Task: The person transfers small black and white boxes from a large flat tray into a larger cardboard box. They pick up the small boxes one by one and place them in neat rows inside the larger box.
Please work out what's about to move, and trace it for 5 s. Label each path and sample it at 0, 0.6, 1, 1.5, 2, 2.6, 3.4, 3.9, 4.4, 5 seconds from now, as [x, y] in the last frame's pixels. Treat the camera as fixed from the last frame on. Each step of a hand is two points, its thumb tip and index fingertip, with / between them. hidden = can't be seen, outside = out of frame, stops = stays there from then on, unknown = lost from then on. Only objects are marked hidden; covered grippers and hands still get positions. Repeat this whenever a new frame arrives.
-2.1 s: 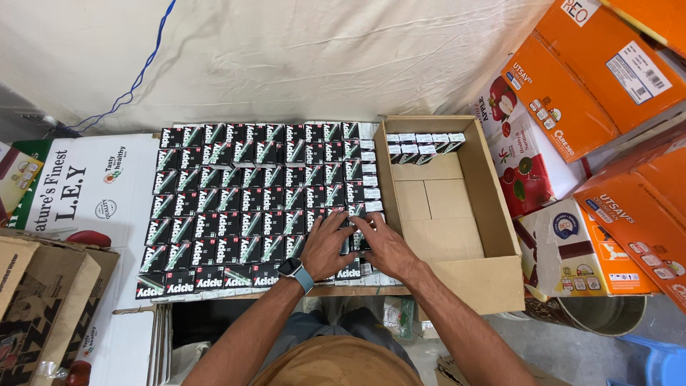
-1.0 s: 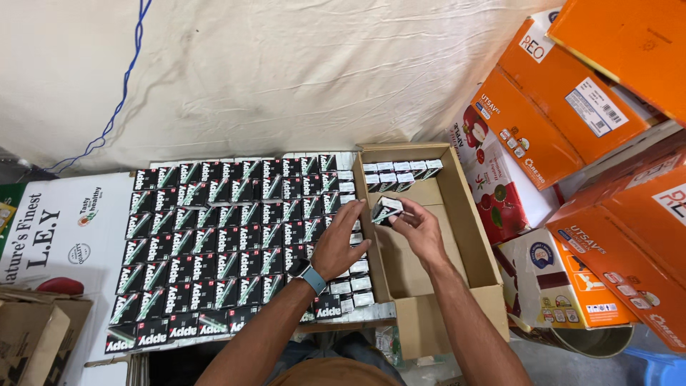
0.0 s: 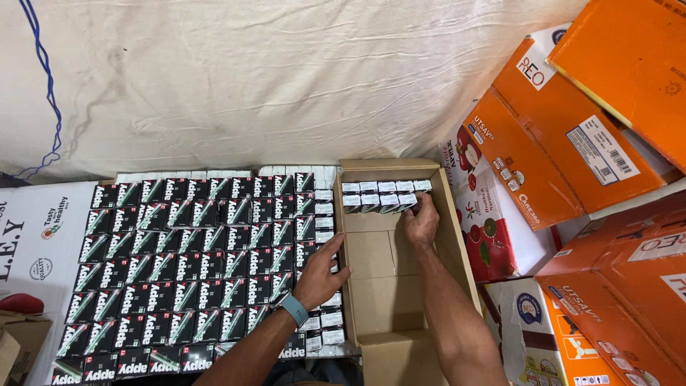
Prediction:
small black and white Appy carton: [292, 346] [292, 346] [292, 346] [290, 347] [296, 341] [308, 280] [424, 214] [425, 195] stops
left hand: [350, 270]/[345, 233] [350, 267]/[345, 233] [306, 290]/[312, 273] [268, 357]/[272, 341] [256, 357]/[264, 341] [287, 303]/[287, 277] [361, 260]/[365, 245] [373, 256]/[377, 241] [406, 235]/[411, 208] [400, 234]/[411, 207]
right hand: [409, 211]/[416, 194] [419, 217]/[427, 195] [369, 249]/[366, 235] [287, 378]/[280, 348] [286, 381]/[282, 334] [303, 317]/[315, 283] [424, 228]/[435, 214] [429, 207]/[434, 191] [427, 193]/[425, 192] [427, 199]/[423, 190]

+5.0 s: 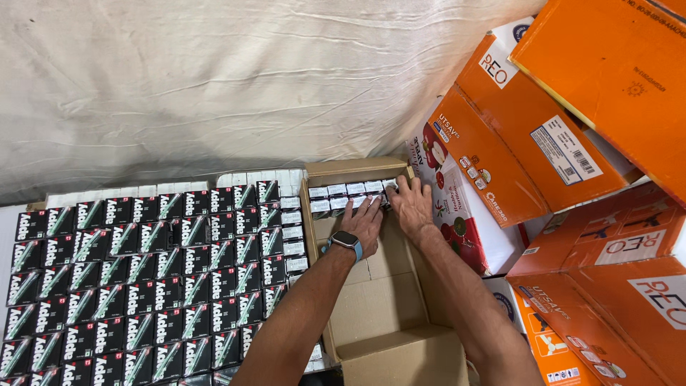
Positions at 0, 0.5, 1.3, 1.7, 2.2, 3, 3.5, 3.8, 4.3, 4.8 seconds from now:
small black and white Appy carton: [275, 304] [275, 304] [275, 304] [275, 304] [275, 304] [275, 304] [276, 302] [299, 280] [339, 236] [324, 228]
left hand: [371, 240]/[380, 211] [370, 237]/[383, 211] [377, 238]/[385, 211] [353, 241]/[352, 210] [256, 325]/[259, 308] [254, 335]/[248, 309] [252, 318]/[251, 289] [282, 292]/[282, 267] [317, 275]/[307, 243] [321, 283]/[307, 247]
right hand: [396, 201]/[391, 193] [393, 202]/[389, 207] [392, 198]/[386, 208] [373, 225]/[374, 219] [292, 303]/[291, 288] [280, 336]/[275, 311] [280, 340]/[269, 291] [298, 307]/[309, 266] [345, 251]/[348, 226] [327, 241]/[331, 219]

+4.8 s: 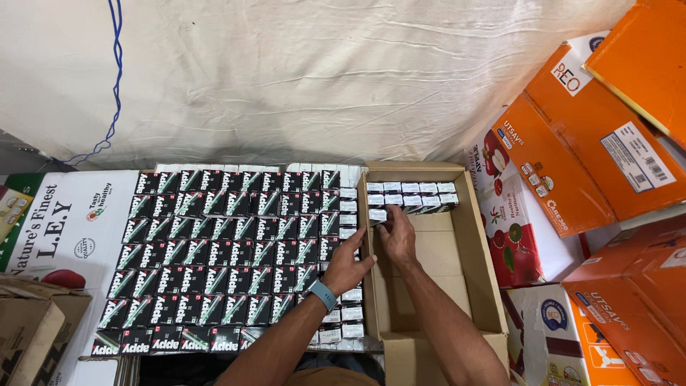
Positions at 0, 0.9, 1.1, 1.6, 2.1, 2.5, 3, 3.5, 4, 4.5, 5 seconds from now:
small black and white Appy carton: [328, 247] [328, 247] [328, 247] [328, 247] [331, 250] [346, 241] [403, 229] [396, 217] stops
left hand: [374, 258]/[364, 226] [345, 259]/[341, 230] [315, 257]/[318, 235] [313, 276]/[314, 256] [314, 268]/[310, 250] [331, 257]/[324, 225] [382, 260]/[369, 221] [377, 266]/[369, 219] [377, 264]/[368, 218] [378, 267]/[368, 221] [341, 255]/[338, 226]
right hand: [379, 228]/[386, 208] [388, 231]/[393, 223] [363, 239]/[362, 232] [330, 271]/[331, 244] [334, 268]/[327, 237] [334, 266]/[351, 229] [404, 243]/[417, 222] [400, 226]/[405, 209] [397, 224]/[402, 206] [396, 227]/[402, 207] [384, 222]/[390, 206]

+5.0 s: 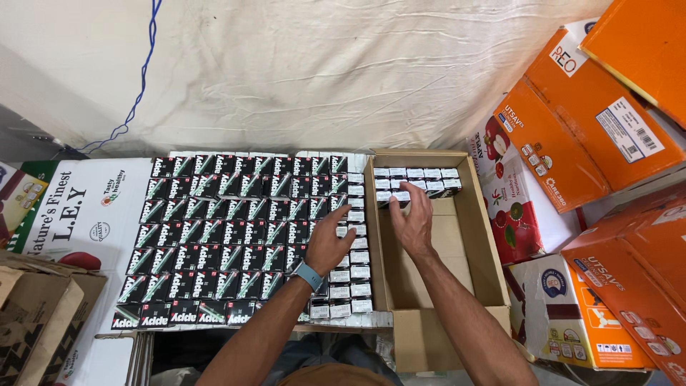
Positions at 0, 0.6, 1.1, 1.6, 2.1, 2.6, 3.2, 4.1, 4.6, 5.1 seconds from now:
small black and white Appy carton: [339, 203] [339, 203] [338, 209] [343, 216] [378, 215] [428, 206] [424, 200] [420, 196] stops
left hand: [353, 230]/[350, 203] [325, 236]/[329, 213] [325, 241]/[330, 217] [337, 227]/[329, 210] [373, 225]/[370, 207] [419, 211]/[413, 200] [395, 183]/[402, 198] [395, 182]/[393, 194] [395, 205]/[397, 199] [335, 238]/[338, 233]
right hand: [393, 200]/[399, 184] [334, 222]/[335, 198] [338, 223]/[338, 201] [334, 232]/[343, 206] [382, 221]/[397, 196] [421, 213]/[437, 203] [417, 193]/[430, 193] [417, 193]/[425, 199] [420, 196]/[426, 192] [359, 238]/[358, 232]

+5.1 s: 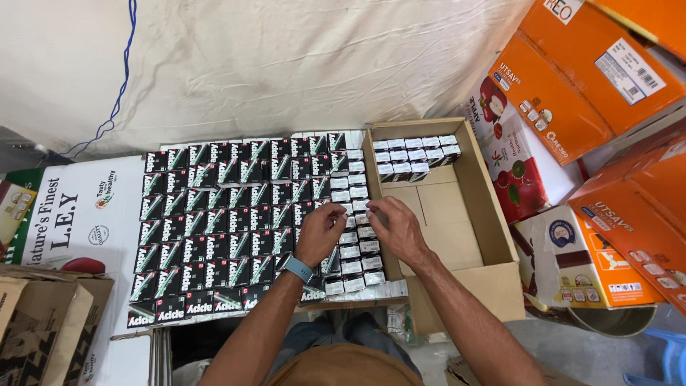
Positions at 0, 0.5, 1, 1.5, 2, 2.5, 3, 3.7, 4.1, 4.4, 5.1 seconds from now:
small black and white Appy carton: [330, 261] [330, 261] [335, 260] [381, 210] [437, 185] [439, 167] stops
left hand: [344, 216]/[346, 211] [316, 272]/[318, 253] [323, 260]/[323, 236] [373, 216]/[370, 199] [435, 197]/[429, 180] [410, 155]/[405, 173] [406, 156]/[401, 173] [399, 182]/[397, 175] [324, 210]/[326, 200] [307, 245]/[307, 234] [309, 253]/[310, 239]
right hand: [369, 213]/[367, 207] [331, 285]/[324, 246] [339, 278]/[334, 245] [383, 235]/[392, 200] [437, 187]/[452, 174] [431, 170]/[448, 157] [436, 169]/[444, 162] [433, 176]/[436, 164] [371, 209]/[365, 199] [332, 248]/[328, 232] [329, 254]/[330, 239]

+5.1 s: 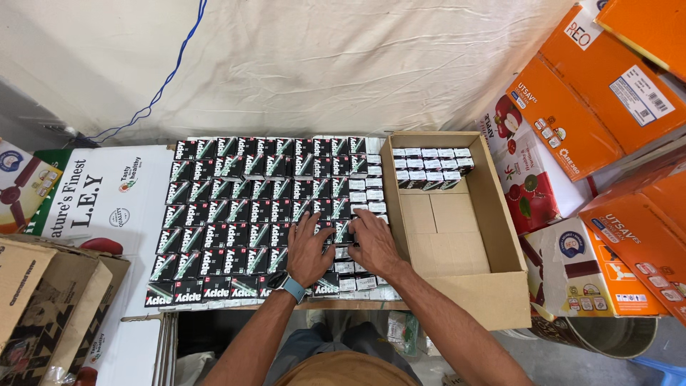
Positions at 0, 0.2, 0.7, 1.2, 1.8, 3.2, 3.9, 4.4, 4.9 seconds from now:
small black and white Appy carton: [343, 232] [343, 232] [364, 218] [428, 194] [471, 176] stops
left hand: [332, 245]/[334, 232] [334, 246]/[336, 235] [360, 226]/[352, 205] [425, 206]/[417, 187] [461, 164]/[459, 183] [427, 191]/[429, 186] [355, 228]/[346, 225] [342, 219]/[347, 226] [345, 222]/[353, 231]
right hand: [350, 248]/[352, 234] [348, 249]/[348, 226] [373, 239]/[371, 207] [442, 196]/[443, 169] [486, 181]/[479, 172] [463, 196]/[465, 188] [358, 229]/[360, 212] [347, 231]/[353, 207] [349, 234]/[357, 210]

